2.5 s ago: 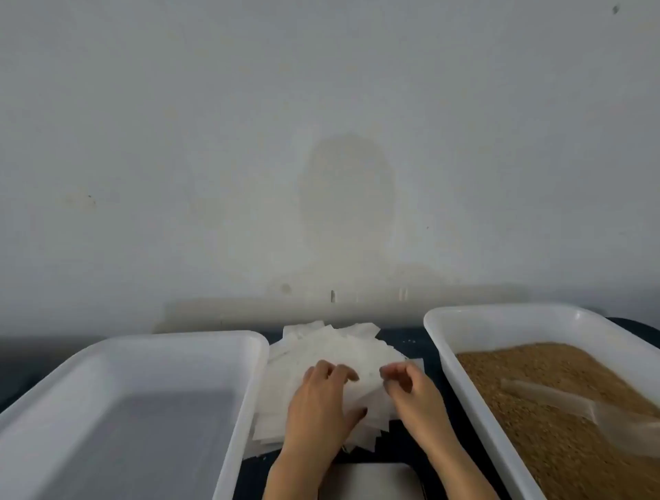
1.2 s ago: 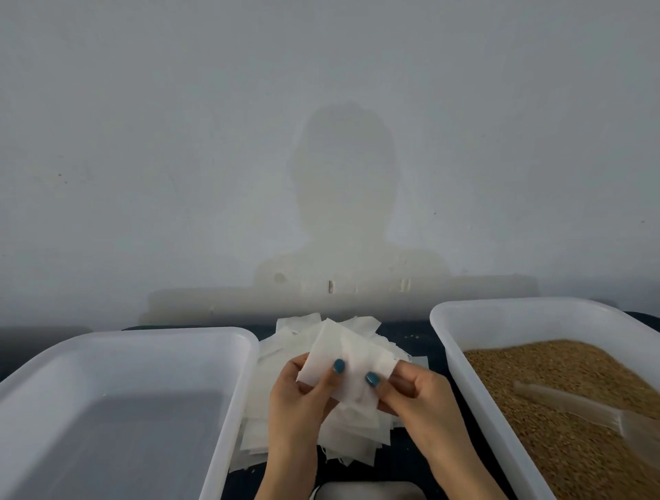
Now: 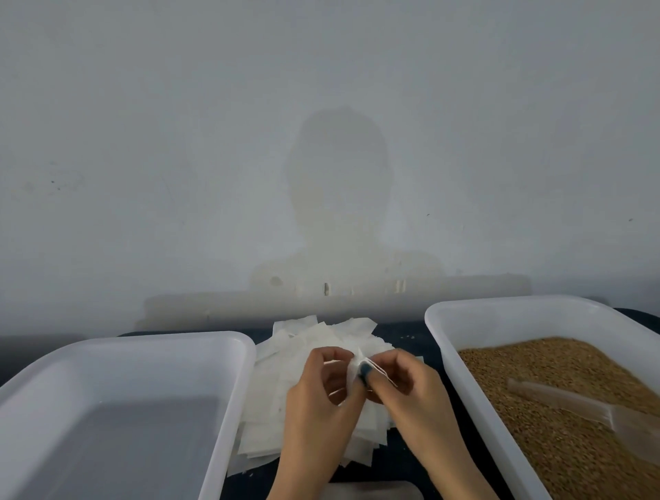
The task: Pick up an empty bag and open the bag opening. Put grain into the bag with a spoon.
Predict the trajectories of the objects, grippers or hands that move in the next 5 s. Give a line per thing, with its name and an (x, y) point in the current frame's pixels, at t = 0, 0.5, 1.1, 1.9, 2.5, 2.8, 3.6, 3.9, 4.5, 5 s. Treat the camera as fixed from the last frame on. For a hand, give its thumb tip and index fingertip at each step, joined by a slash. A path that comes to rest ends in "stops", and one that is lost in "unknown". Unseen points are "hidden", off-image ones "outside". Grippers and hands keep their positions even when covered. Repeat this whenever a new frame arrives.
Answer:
small white drawstring bag: (358, 372) (354, 379) (368, 407) (480, 451) (479, 463) (456, 459) (479, 483) (481, 487) hidden hidden
clear plastic scoop: (614, 418) (614, 418) (614, 418) (614, 418) (630, 422) (653, 395) outside outside hidden hidden
left hand: (361, 372)/(355, 362) (346, 383)/(348, 351) (407, 446)/(390, 373) (541, 498)/(488, 418) outside/(477, 416) (510, 494)/(461, 417) outside/(489, 439) outside/(492, 443) unknown
right hand: (360, 369)/(360, 369) (360, 387)/(374, 377) (370, 388)/(397, 338) (603, 376)/(603, 374) (533, 394)/(583, 412) (607, 354)/(622, 339) outside outside unknown

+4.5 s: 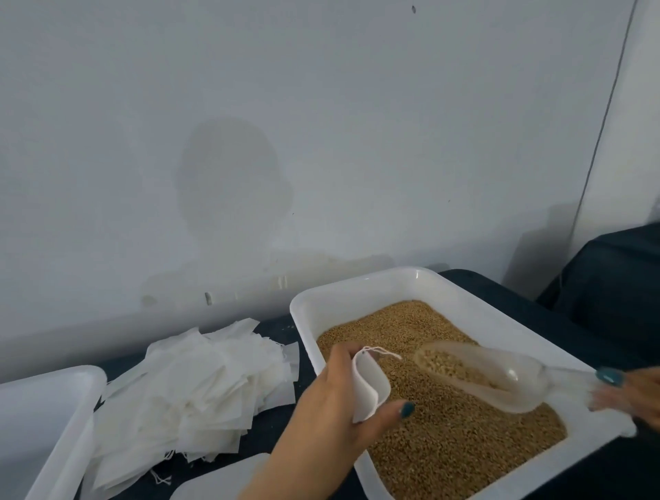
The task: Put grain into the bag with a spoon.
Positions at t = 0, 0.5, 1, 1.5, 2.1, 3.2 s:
small white drawstring bag: hidden hidden hidden (411, 393) (396, 390) (371, 399)
clear plastic scoop: hidden hidden hidden (498, 340) (484, 324) hidden

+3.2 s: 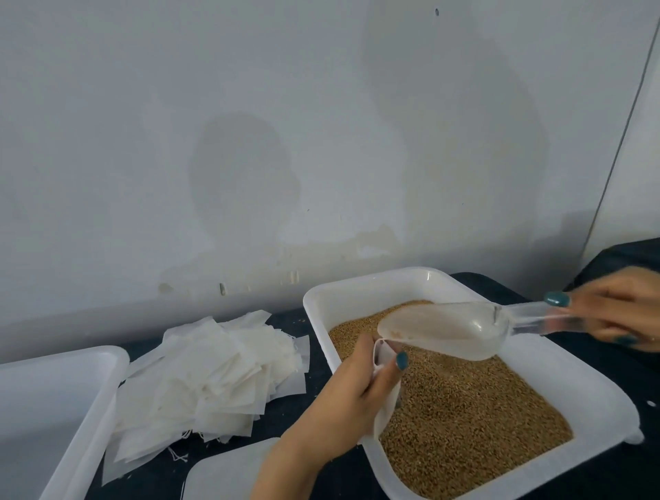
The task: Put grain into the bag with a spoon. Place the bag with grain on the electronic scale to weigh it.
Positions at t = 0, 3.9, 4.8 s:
small white drawstring bag: (386, 390) (307, 377) (207, 492)
clear plastic scoop: hidden (457, 369) (424, 439)
left hand: (407, 358)/(402, 355) (309, 333)/(326, 332) (205, 436)/(203, 447)

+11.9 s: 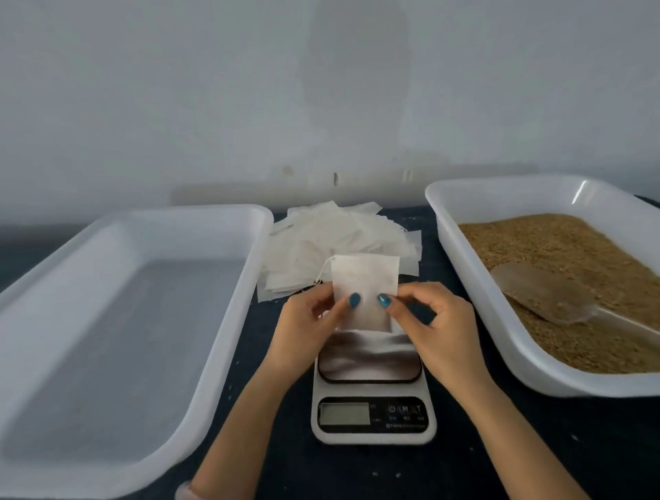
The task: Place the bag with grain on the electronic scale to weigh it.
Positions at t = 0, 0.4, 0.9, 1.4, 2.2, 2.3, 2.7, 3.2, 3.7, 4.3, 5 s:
small white drawstring bag: (364, 293) (368, 315) (367, 324) (365, 324) (371, 309) (371, 309) (371, 315) (371, 317) (371, 317) (375, 329) (377, 332)
left hand: (354, 290)/(353, 306) (350, 310)/(347, 322) (353, 310)/(347, 298) (340, 296)/(329, 277) (352, 292)/(347, 270) (351, 292)/(352, 277) (357, 298)/(360, 300) (356, 299)/(359, 301) (355, 301)/(354, 300) (359, 329)/(378, 318) (349, 331)/(382, 321)
right hand: (383, 300)/(382, 294) (381, 319)/(383, 320) (388, 315)/(385, 308) (410, 292)/(400, 283) (393, 463)/(390, 421) (390, 461)/(392, 416) (393, 443)/(399, 420) (392, 448)/(393, 417) (402, 434)/(402, 409) (398, 439)/(398, 413) (399, 442)/(399, 412)

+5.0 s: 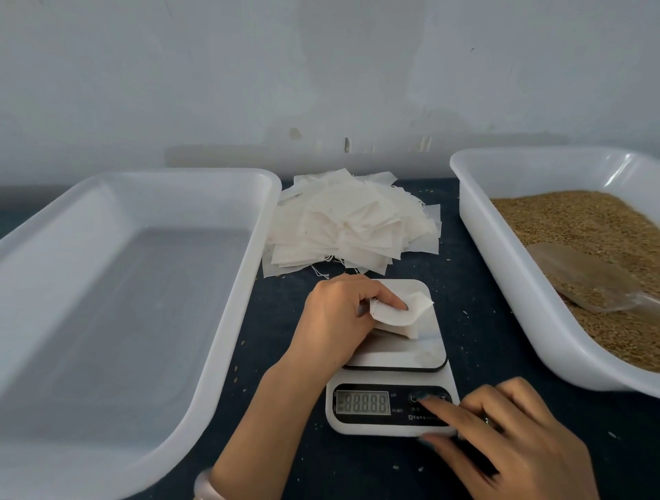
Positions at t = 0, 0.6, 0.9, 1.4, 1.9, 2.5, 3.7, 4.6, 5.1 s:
left hand: (366, 313)/(404, 303) (370, 312)/(402, 303) (373, 313)/(398, 301) (383, 311)/(396, 302) (381, 310)/(398, 301) (379, 296)/(400, 288) (386, 301)/(398, 293) (392, 307)/(400, 302) (393, 310)/(398, 304)
right hand: (424, 436)/(422, 402) (419, 331)/(429, 289) (396, 318)/(391, 295) (389, 317)/(399, 310) (395, 319)/(396, 303) (407, 316)/(412, 282) (396, 328)/(407, 293) (412, 312)/(406, 293) (408, 314)/(409, 300)

